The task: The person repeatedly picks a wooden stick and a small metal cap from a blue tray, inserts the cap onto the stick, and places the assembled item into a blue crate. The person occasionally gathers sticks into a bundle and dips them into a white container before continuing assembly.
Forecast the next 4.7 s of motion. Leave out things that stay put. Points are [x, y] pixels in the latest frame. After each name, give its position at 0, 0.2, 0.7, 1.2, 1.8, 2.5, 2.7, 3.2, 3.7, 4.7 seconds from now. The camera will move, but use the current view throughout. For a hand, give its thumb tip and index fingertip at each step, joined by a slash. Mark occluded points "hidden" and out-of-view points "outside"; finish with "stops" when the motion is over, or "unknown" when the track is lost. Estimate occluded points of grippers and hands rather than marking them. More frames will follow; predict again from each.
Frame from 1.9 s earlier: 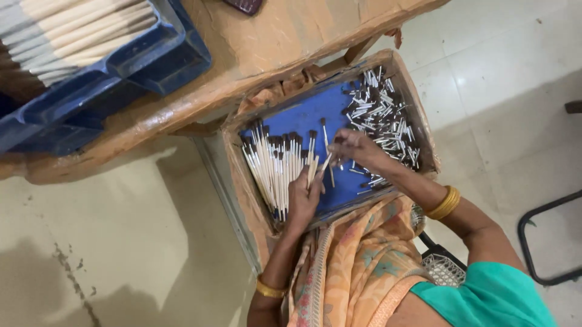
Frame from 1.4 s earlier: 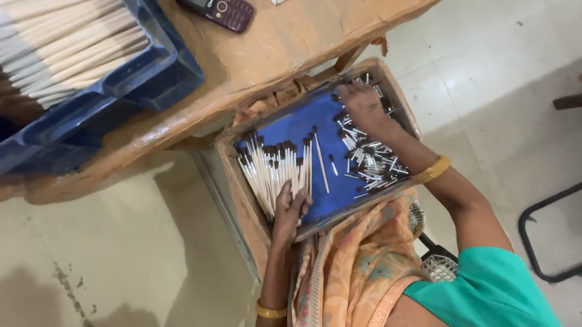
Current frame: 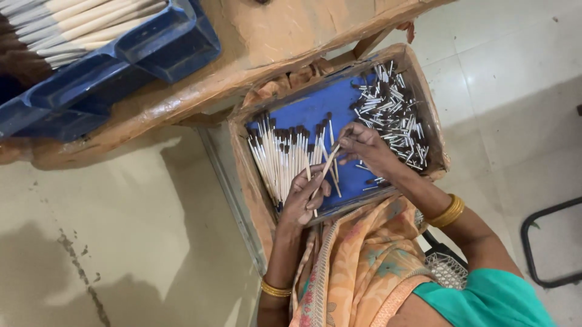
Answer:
bunch of assembled paintbrushes: [280, 162] [280, 162] [280, 162] [280, 162] [280, 162] [274, 167] [282, 164] [285, 155] [282, 154] outside
wooden brush handle: [311, 186] [311, 187] [326, 172] hidden hidden hidden hidden hidden hidden hidden
left hand: [318, 174]/[327, 166] [319, 175]/[327, 168] [324, 177]/[325, 169] [302, 184]/[298, 172] [323, 177]/[329, 170] [290, 173]/[258, 158] [299, 156]/[251, 143] [304, 157]/[287, 147] [306, 146]/[290, 135] [281, 160]/[249, 149]
right hand: [344, 139]/[341, 139] [348, 138]/[346, 139] [340, 147]/[340, 148] [362, 96]/[359, 87] [340, 145]/[340, 146] [334, 158]/[334, 147] [309, 159]/[309, 141] [290, 159]/[290, 151] [307, 173]/[295, 126] outside

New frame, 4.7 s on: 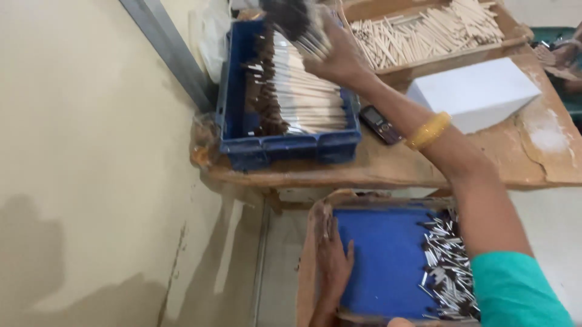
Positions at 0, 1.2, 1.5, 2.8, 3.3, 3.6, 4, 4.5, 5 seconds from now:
bundle of wooden sticks: hidden [461, 37] [446, 36] [494, 50] [484, 132] [495, 138] [486, 149] [446, 182] [384, 290]
left hand: [352, 240]/[332, 218] [342, 235]/[331, 217] [346, 231]/[334, 213] [319, 244]/[313, 214] [445, 192]/[428, 155] [510, 167]/[481, 121] [501, 170]/[480, 125] [447, 214]/[437, 173] [395, 293]/[396, 285]
right hand: [306, 63]/[327, 8] [426, 55]/[456, 39] [423, 64]/[434, 52] [497, 42]/[498, 38] [463, 134]/[486, 118] [469, 140]/[488, 127] [459, 148]/[488, 131] [429, 202]/[424, 180] [375, 307]/[363, 294]

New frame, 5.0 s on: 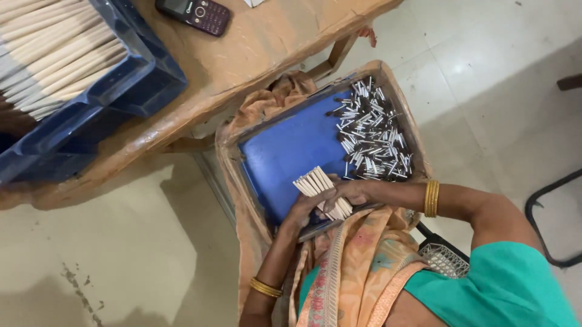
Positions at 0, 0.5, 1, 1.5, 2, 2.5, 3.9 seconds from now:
bundle of wooden sticks: [323, 193] [313, 185] [301, 183] [308, 188] [305, 188] [304, 191] [310, 193]
left hand: [332, 190]/[332, 179] [321, 179]/[319, 169] [311, 180]/[309, 168] [318, 184]/[314, 171] [316, 182]/[311, 171] [315, 187]/[312, 176] [323, 189]/[320, 176]
right hand: [326, 208]/[314, 201] [329, 184]/[328, 173] [327, 192]/[320, 184] [319, 175]/[317, 168] [332, 178]/[329, 175] [334, 189]/[320, 188] [322, 178]/[317, 170]

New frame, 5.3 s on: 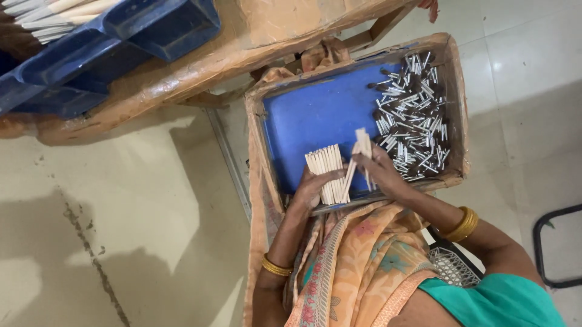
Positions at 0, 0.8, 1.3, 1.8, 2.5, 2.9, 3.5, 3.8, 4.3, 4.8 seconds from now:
bundle of wooden sticks: [329, 174] [333, 175] [330, 173] [332, 173] [339, 178] [338, 175] [338, 176] [340, 169] [346, 166] [343, 173]
right hand: [354, 157]/[351, 157] [352, 160]/[353, 163] [361, 169]/[350, 160] [367, 155]/[363, 158] [367, 195]/[345, 182] [365, 187]/[344, 178] [365, 188]/[344, 178] [358, 161]/[359, 153] [346, 158]/[351, 143] [363, 183]/[358, 170]

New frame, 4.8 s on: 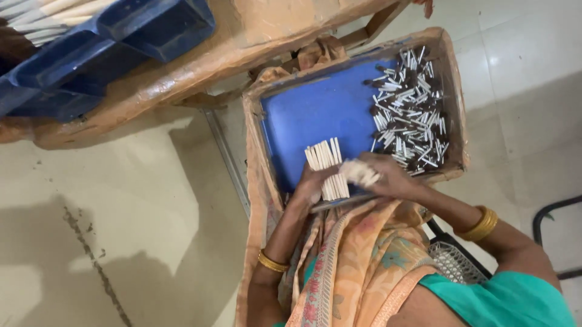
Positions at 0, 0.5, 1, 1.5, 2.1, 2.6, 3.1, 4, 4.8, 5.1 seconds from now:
left hand: [341, 167]/[340, 161] [344, 171]/[344, 157] [338, 166]/[341, 160] [338, 165]/[338, 157] [334, 180]/[338, 160] [341, 176]/[340, 152] [335, 177]/[340, 160] [341, 175]/[339, 156] [334, 181]/[341, 156] [340, 178]/[339, 152]
right hand: [361, 181]/[355, 168] [347, 154]/[347, 151] [363, 164]/[363, 150] [366, 189]/[341, 180] [362, 186]/[342, 180] [348, 163]/[345, 149] [357, 179]/[354, 157] [335, 166]/[337, 149] [351, 191]/[338, 173] [344, 169]/[346, 154]

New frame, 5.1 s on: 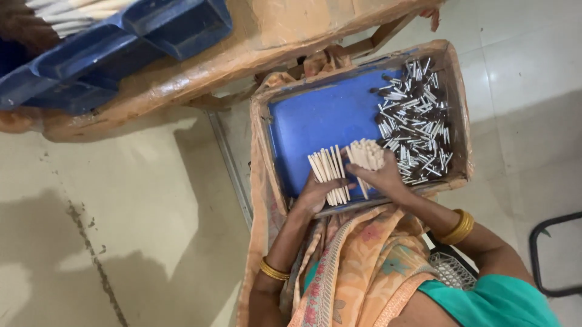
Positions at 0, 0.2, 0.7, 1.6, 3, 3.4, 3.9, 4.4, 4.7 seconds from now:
bundle of wooden sticks: [352, 166] [352, 165] [344, 185] [350, 162] [346, 163] [345, 165] [357, 161] [352, 182] [352, 165]
left hand: [344, 181]/[343, 155] [345, 180]/[343, 158] [334, 187]/[347, 161] [344, 177]/[342, 152] [338, 177]/[341, 160] [335, 178]/[341, 165] [336, 181]/[340, 155] [338, 178]/[346, 165] [326, 165]/[336, 155]
right hand: [348, 172]/[351, 157] [349, 168]/[351, 155] [355, 196]/[351, 166] [346, 162]/[343, 148] [345, 165]/[342, 149] [339, 168]/[339, 150] [345, 171]/[354, 137] [350, 190]/[332, 171] [343, 184]/[342, 155]

